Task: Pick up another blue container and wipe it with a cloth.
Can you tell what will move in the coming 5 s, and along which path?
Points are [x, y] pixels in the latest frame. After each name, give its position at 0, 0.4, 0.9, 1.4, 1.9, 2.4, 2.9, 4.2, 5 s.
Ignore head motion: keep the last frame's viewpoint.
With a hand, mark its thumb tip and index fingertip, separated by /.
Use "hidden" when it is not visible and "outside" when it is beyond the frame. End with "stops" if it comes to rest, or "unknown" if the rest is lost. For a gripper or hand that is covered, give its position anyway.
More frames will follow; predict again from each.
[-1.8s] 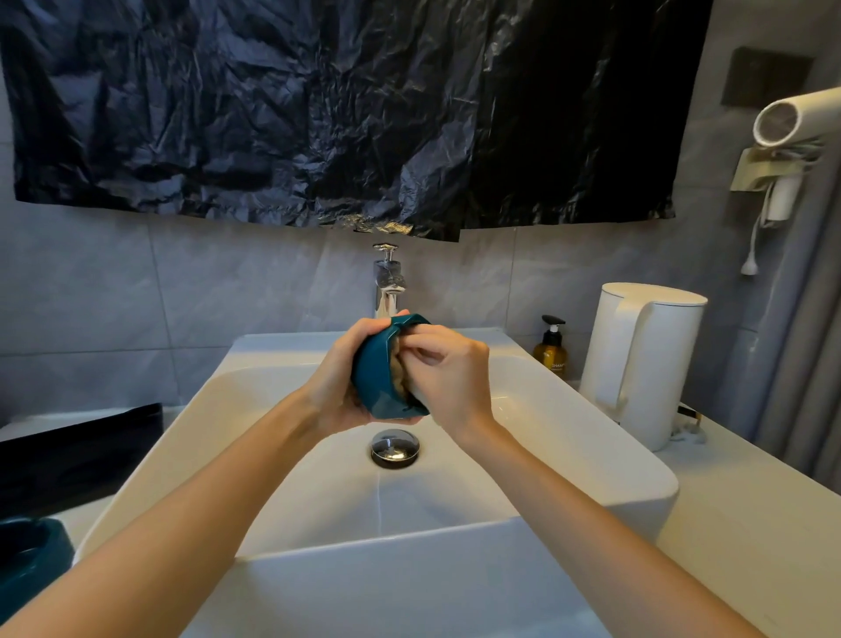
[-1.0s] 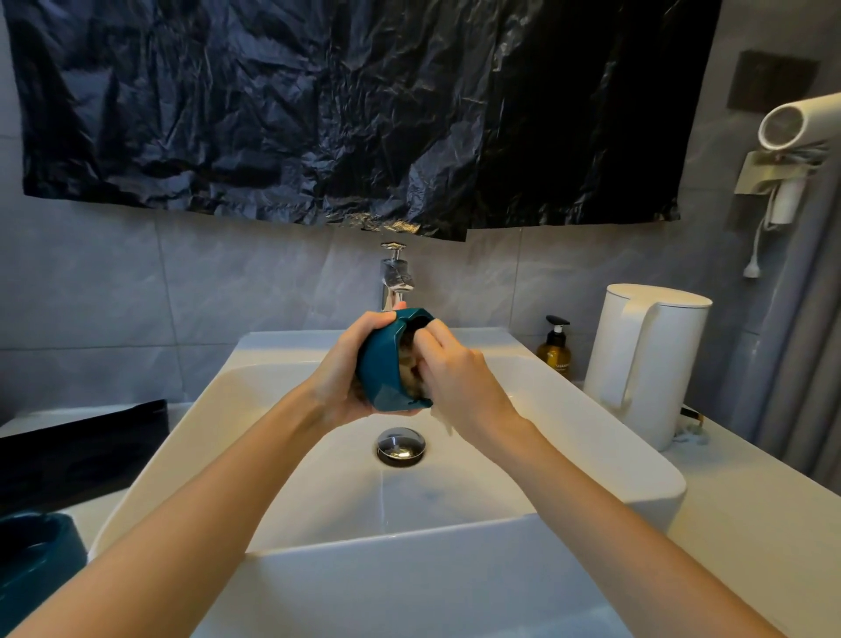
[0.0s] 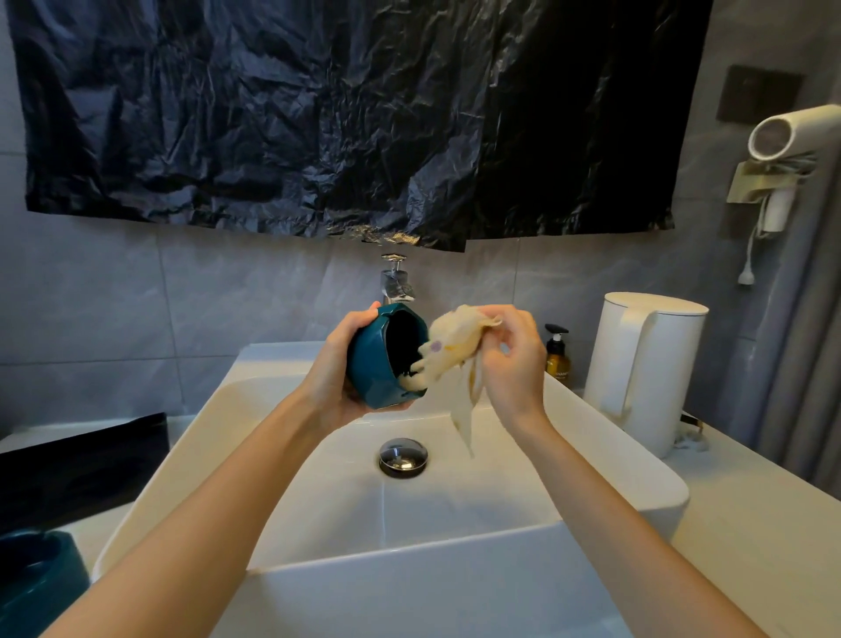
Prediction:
teal faceted ceramic container: [389, 355] [398, 380] [399, 370] [399, 366] [404, 356] [421, 375] [401, 365] [396, 362] [397, 354]
cream spotted cloth: [455, 355] [424, 342] [433, 365] [434, 366] [430, 424] [445, 373] [440, 385] [395, 364] [411, 386]
left hand: [383, 315]/[406, 326] [409, 334]/[428, 356] [399, 329]/[423, 349] [399, 325]/[415, 317] [410, 327]/[402, 293] [425, 377]/[415, 358] [397, 358]/[384, 354] [391, 323]/[399, 352] [389, 325]/[386, 347]
right hand: [487, 323]/[473, 313] [431, 342]/[415, 317] [445, 343]/[432, 314] [434, 349]/[445, 336] [419, 371]/[419, 393] [448, 352]/[460, 350] [434, 376]/[436, 357] [404, 357]/[397, 339] [411, 371]/[407, 365]

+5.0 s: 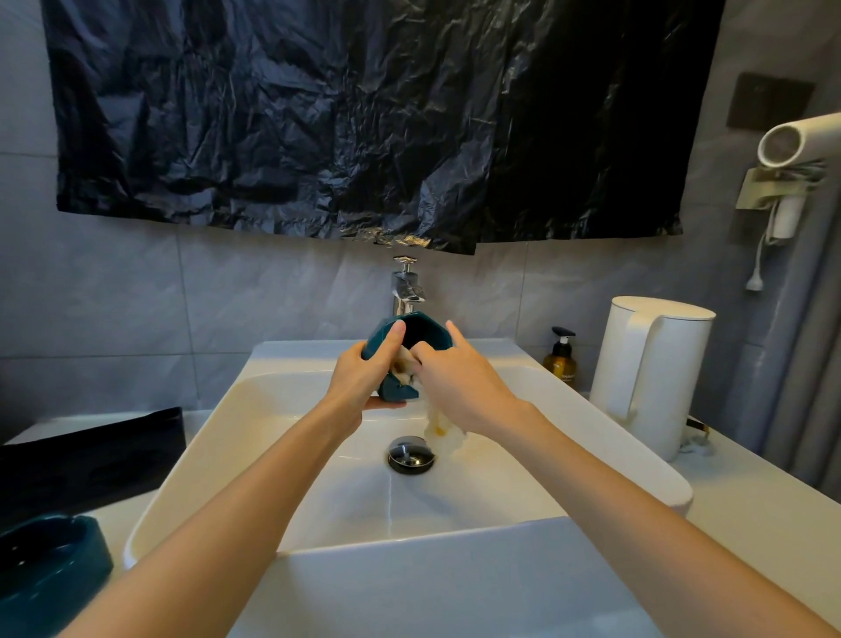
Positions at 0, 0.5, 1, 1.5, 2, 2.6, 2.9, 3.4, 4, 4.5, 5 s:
teal faceted ceramic container: [407, 353] [405, 351] [429, 371] [466, 344] [474, 328] [406, 364] [414, 361] [410, 376] [408, 369] [428, 392] [431, 389]
cream spotted cloth: [420, 384] [469, 373] [477, 412] [481, 392] [483, 377] [457, 397] [446, 377] [431, 371] [445, 405] [451, 371] [460, 376]
left hand: [401, 325]/[396, 346] [401, 323]/[396, 344] [429, 343]/[425, 348] [415, 322]/[409, 339] [444, 322]/[462, 332] [397, 336]/[399, 341] [404, 336]/[407, 340] [411, 347]/[416, 351] [395, 345]/[398, 348] [424, 358]/[426, 363] [431, 363]/[423, 375]
right hand: [421, 369]/[418, 364] [482, 327]/[471, 333] [440, 364]/[445, 373] [496, 343]/[501, 339] [482, 341]/[509, 316] [448, 375]/[488, 339] [439, 371]/[438, 360] [445, 394]/[425, 360] [429, 407]/[422, 392] [449, 378]/[433, 353] [450, 373]/[437, 349]

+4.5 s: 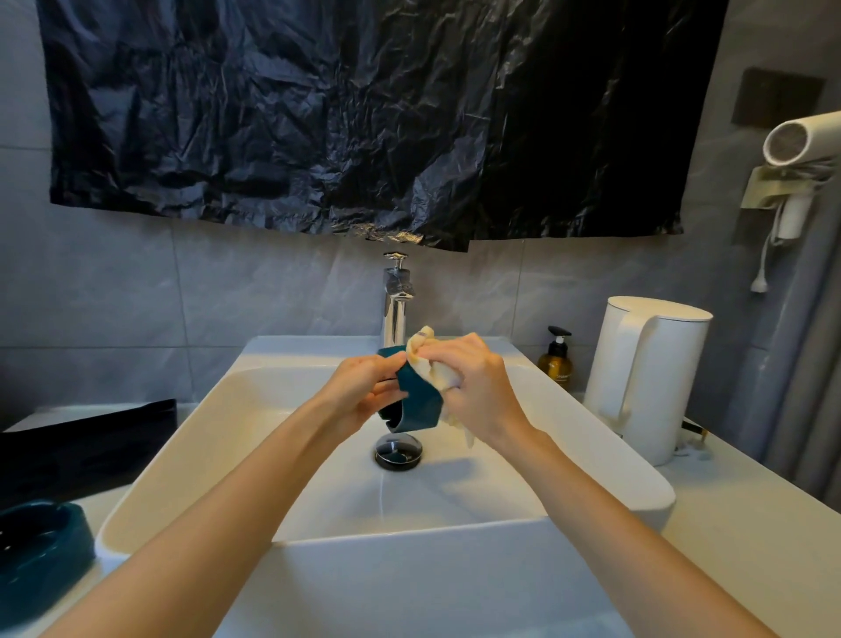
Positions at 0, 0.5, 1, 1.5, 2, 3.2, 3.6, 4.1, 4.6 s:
teal faceted ceramic container: [413, 389] [415, 387] [421, 391] [424, 389] [442, 371] [420, 371] [411, 381] [418, 372] [432, 365]
cream spotted cloth: [435, 368] [445, 373] [446, 384] [449, 379] [463, 417] [443, 327] [420, 344] [432, 335] [461, 394]
left hand: [409, 355]/[412, 360] [415, 360]/[407, 372] [424, 370]/[420, 375] [425, 372]/[427, 369] [437, 377]/[440, 365] [431, 367]/[428, 353] [425, 372]/[423, 357] [433, 375]/[432, 350] [444, 385]/[443, 358]
right hand: [433, 375]/[417, 351] [435, 370]/[421, 347] [440, 357]/[414, 336] [433, 363]/[412, 339] [467, 335]/[441, 351] [444, 347]/[422, 331] [422, 362]/[398, 348] [433, 351]/[407, 330] [452, 326]/[431, 306]

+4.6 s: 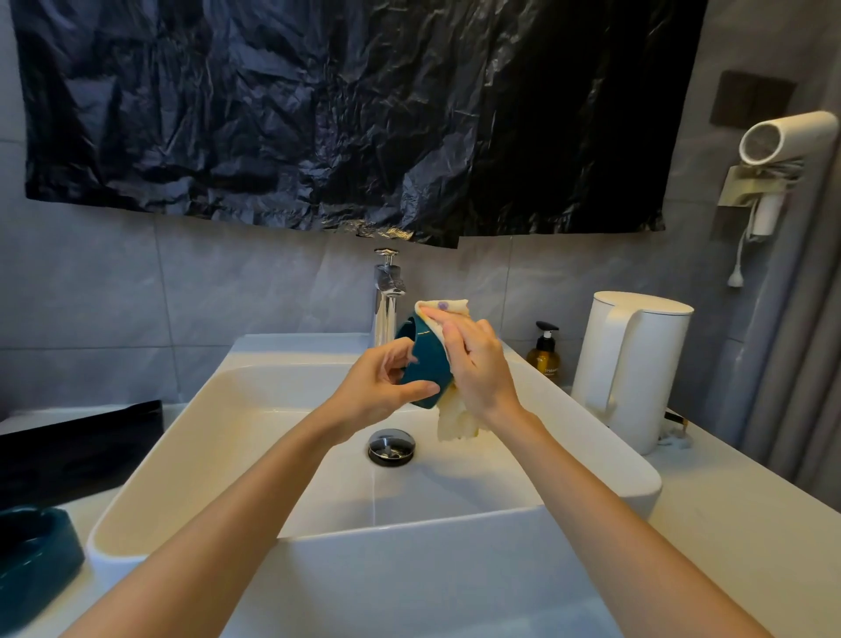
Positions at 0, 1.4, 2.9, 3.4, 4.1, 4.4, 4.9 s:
teal faceted ceramic container: [426, 360] [438, 361] [419, 346] [423, 341] [438, 357] [427, 363] [425, 371]
cream spotted cloth: [455, 388] [464, 413] [454, 380] [459, 384] [451, 411] [458, 403] [449, 374]
left hand: [438, 380]/[436, 353] [435, 359]/[444, 346] [431, 361]/[432, 350] [434, 361]/[434, 348] [449, 379]/[455, 362] [438, 365]/[443, 352] [440, 386]/[442, 365]
right hand: [445, 321]/[424, 301] [435, 333]/[437, 322] [443, 298]/[421, 283] [459, 293]/[429, 316] [445, 324]/[424, 344] [425, 338]/[432, 310] [437, 327]/[418, 315]

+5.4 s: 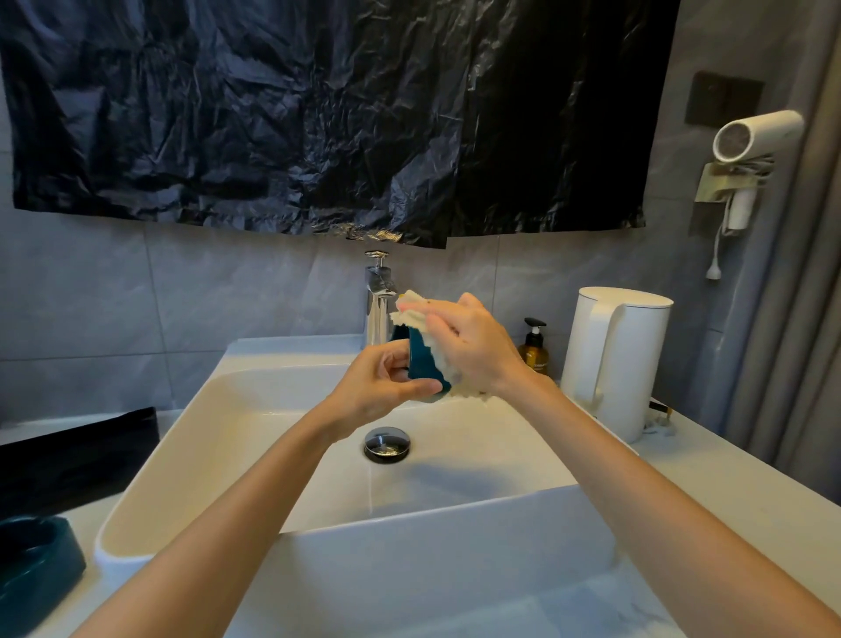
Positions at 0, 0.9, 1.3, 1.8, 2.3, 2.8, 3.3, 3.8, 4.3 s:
teal faceted ceramic container: [423, 358] [408, 325] [405, 344] [400, 337] [392, 327] [382, 322] [366, 319] [373, 328] [388, 332]
cream spotted cloth: [431, 339] [470, 365] [419, 309] [445, 362] [454, 387] [443, 399] [426, 402] [416, 393] [449, 384]
left hand: [440, 385]/[444, 355] [408, 333]/[417, 316] [404, 331]/[417, 322] [396, 325]/[410, 321] [380, 315]/[393, 307] [369, 308]/[381, 299] [368, 308]/[373, 298] [364, 308]/[371, 305] [381, 315]/[393, 311]
right hand: [431, 307]/[404, 307] [460, 296]/[457, 293] [427, 300]/[399, 291] [428, 302]/[407, 280] [438, 323]/[420, 306] [430, 333]/[411, 316] [413, 331]/[399, 299] [406, 349]/[391, 304] [419, 310]/[414, 305]

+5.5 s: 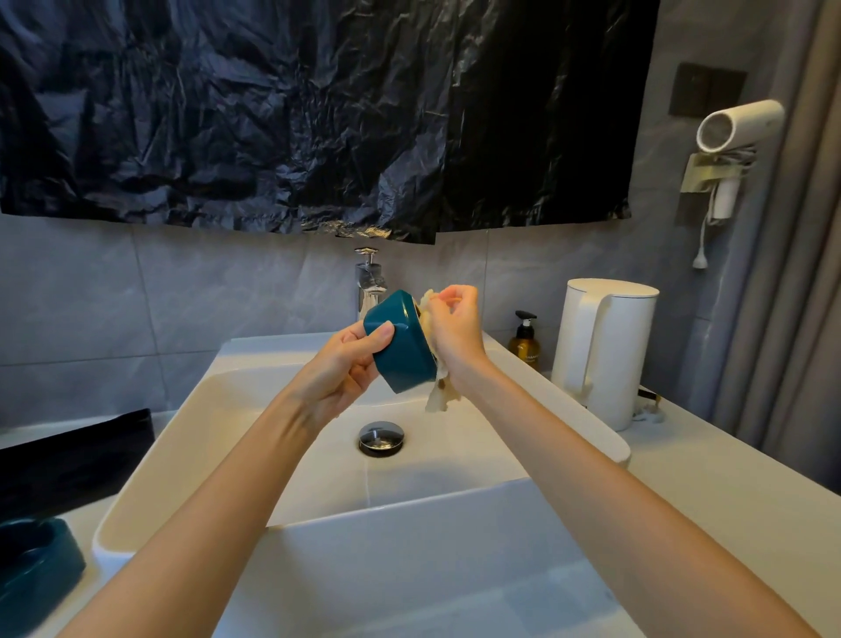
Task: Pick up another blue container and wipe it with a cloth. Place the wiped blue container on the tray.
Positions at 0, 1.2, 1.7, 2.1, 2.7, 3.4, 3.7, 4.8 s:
teal faceted ceramic container: [401, 341] [486, 372] [458, 361] [383, 311] [313, 243] [25, 371] outside outside
cream spotted cloth: [435, 349] [646, 507] [646, 507] hidden hidden hidden hidden hidden
left hand: [395, 325]/[403, 319] [503, 410]/[500, 394] [447, 405]/[455, 398] [377, 349]/[366, 281] [263, 210]/[269, 244] outside outside outside
right hand: [434, 291]/[438, 291] [629, 402]/[614, 401] [483, 332]/[473, 344] [406, 292]/[406, 303] [340, 213]/[335, 238] [88, 303]/[85, 326] outside [14, 458]/[35, 463]

